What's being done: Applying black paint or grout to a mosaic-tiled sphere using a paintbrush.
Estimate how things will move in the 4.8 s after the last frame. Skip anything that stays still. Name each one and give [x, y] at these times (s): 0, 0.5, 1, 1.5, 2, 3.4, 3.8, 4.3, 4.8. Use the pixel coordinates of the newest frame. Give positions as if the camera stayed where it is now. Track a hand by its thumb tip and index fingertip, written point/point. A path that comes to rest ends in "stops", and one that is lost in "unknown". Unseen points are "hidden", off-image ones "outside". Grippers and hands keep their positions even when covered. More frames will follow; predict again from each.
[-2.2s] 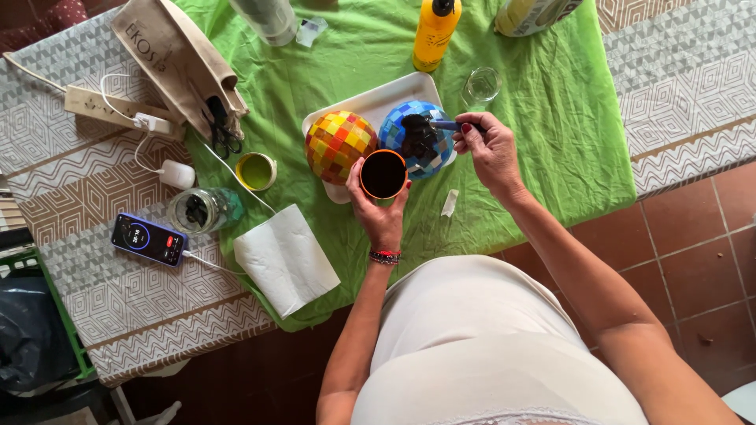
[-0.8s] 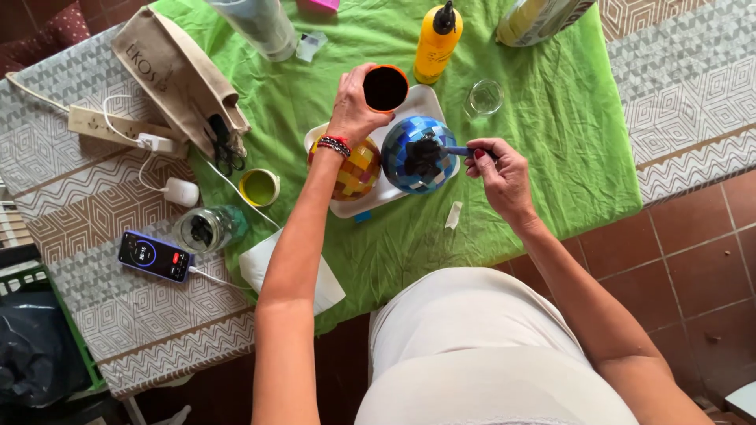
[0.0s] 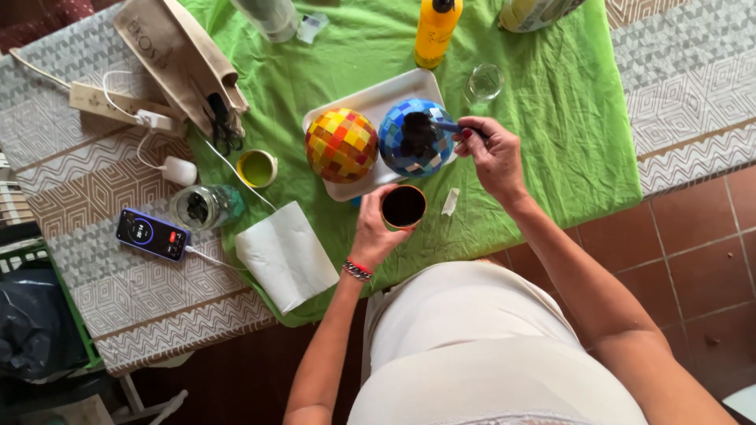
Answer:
orange and yellow mosaic sphere: [341, 145] [341, 145] [341, 145] [346, 137] [349, 139] [342, 145] [321, 81] [341, 51] [327, 45]
blue-handled paintbrush: [449, 126] [449, 127] [453, 131] [451, 133] [453, 134] [452, 132] [452, 134] [456, 142] [459, 124]
left hand: [415, 229]/[396, 189] [423, 225]/[405, 193] [377, 175]/[341, 143] [373, 158]/[350, 111] [384, 165]/[342, 108] [316, 132]/[315, 138] [298, 75]/[296, 61] [323, 24]/[309, 58] [336, 92]/[339, 88]
right hand: [469, 128]/[462, 120] [468, 129]/[463, 123] [476, 133]/[470, 125] [473, 133]/[467, 127] [475, 134]/[469, 127] [462, 144]/[460, 132] [470, 153]/[462, 135] [473, 161]/[464, 142] [475, 133]/[470, 124]

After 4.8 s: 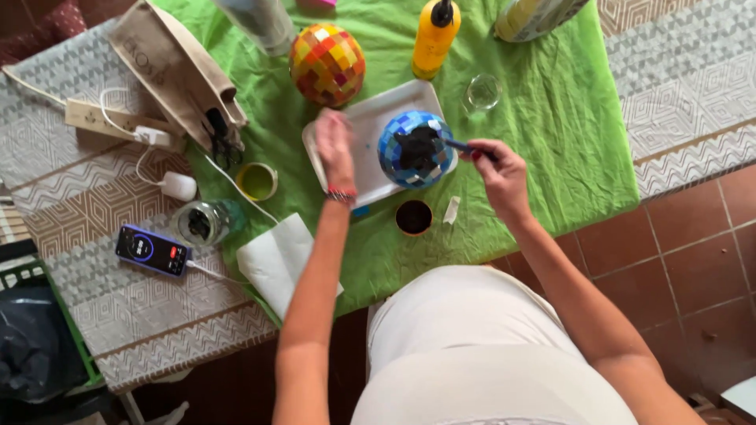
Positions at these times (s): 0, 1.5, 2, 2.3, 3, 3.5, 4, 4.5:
blue mosaic sphere: [416, 149] [372, 154] [379, 148] [380, 145] [382, 147] [379, 156] [382, 162] [383, 162]
blue-handled paintbrush: [458, 145] [417, 142] [416, 152] [422, 145] [427, 157] [421, 158] [432, 144] [418, 149]
left hand: [337, 115]/[340, 111] [364, 198]/[342, 160] [412, 190]/[346, 147] [411, 174]/[356, 132] [420, 172]/[353, 139] [403, 188]/[348, 147] [405, 195]/[350, 155] [406, 196]/[338, 159]
right hand: [474, 154]/[469, 145] [436, 145]/[431, 137] [427, 155]/[422, 149] [436, 149]/[428, 143] [437, 158]/[430, 155] [435, 158]/[426, 153] [449, 144]/[438, 138] [430, 150]/[422, 144]

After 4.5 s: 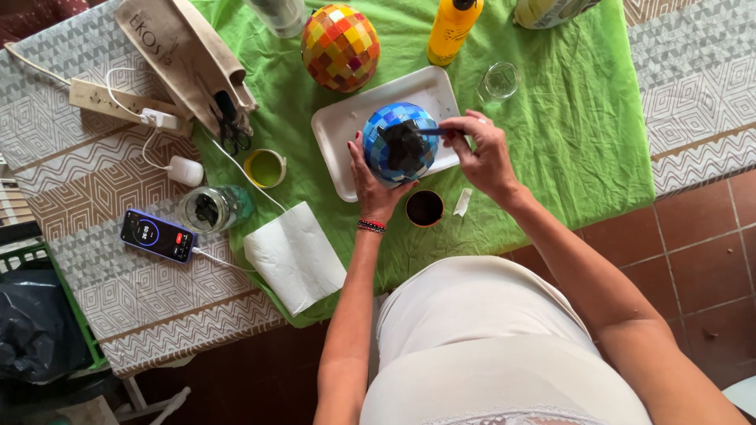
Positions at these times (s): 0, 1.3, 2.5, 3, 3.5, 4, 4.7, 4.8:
blue-handled paintbrush: [435, 131] [461, 124] [443, 145] [450, 119] [441, 127] stops
right hand: [446, 132]/[438, 125] [481, 121]/[468, 118] [456, 143]/[446, 141] [468, 116]/[457, 110] [458, 130]/[446, 124] stops

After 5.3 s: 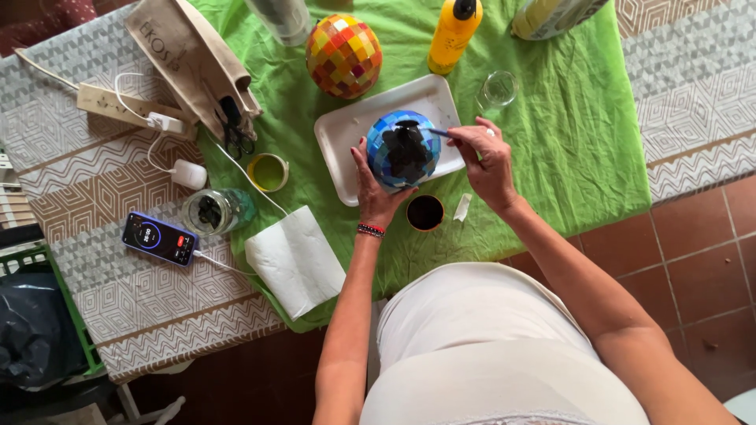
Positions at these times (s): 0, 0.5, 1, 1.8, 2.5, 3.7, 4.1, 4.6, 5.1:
blue-handled paintbrush: [438, 132] [436, 130] [426, 143] [423, 131] [428, 141] [420, 150] [418, 148] [420, 131] [406, 156]
right hand: [453, 138]/[446, 132] [450, 135]/[442, 129] [443, 142]/[431, 139] [438, 138]/[428, 128] [437, 149]/[430, 138] [438, 165]/[427, 153] [434, 162]/[424, 150] [431, 142]/[423, 130] [427, 169]/[411, 157]

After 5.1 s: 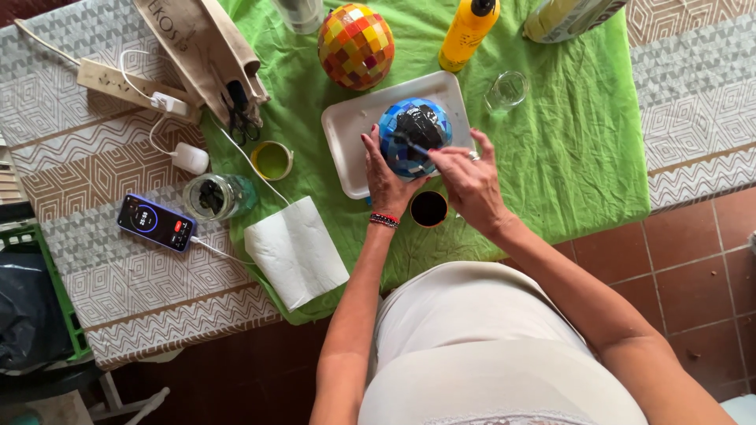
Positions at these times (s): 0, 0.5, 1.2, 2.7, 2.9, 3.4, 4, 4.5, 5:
blue-handled paintbrush: [421, 150] [423, 155] [436, 144] [430, 139] [419, 147] [420, 155] [427, 132] [419, 141] [415, 145]
right hand: [441, 164]/[426, 151] [440, 169]/[428, 156] [448, 161]/[440, 148] [446, 154]/[435, 142] [439, 161]/[424, 150] [439, 166]/[424, 154] [441, 146]/[432, 134] [439, 158]/[425, 144] [433, 158]/[420, 145]

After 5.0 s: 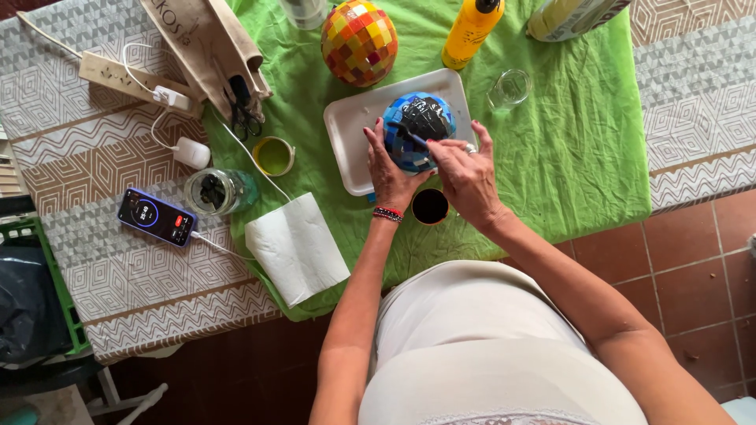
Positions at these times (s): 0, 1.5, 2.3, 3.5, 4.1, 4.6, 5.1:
blue-handled paintbrush: [419, 141] [442, 142] [432, 155] [452, 138] [450, 146] [454, 147] [457, 143]
left hand: [429, 171]/[364, 129] [426, 165]/[354, 119] [429, 161]/[356, 110] stops
right hand: [437, 154]/[425, 141] [460, 154]/[449, 144] [450, 170]/[439, 159] [464, 148]/[458, 136] [467, 154]/[457, 144] [470, 154]/[462, 145] [473, 150]/[465, 140]

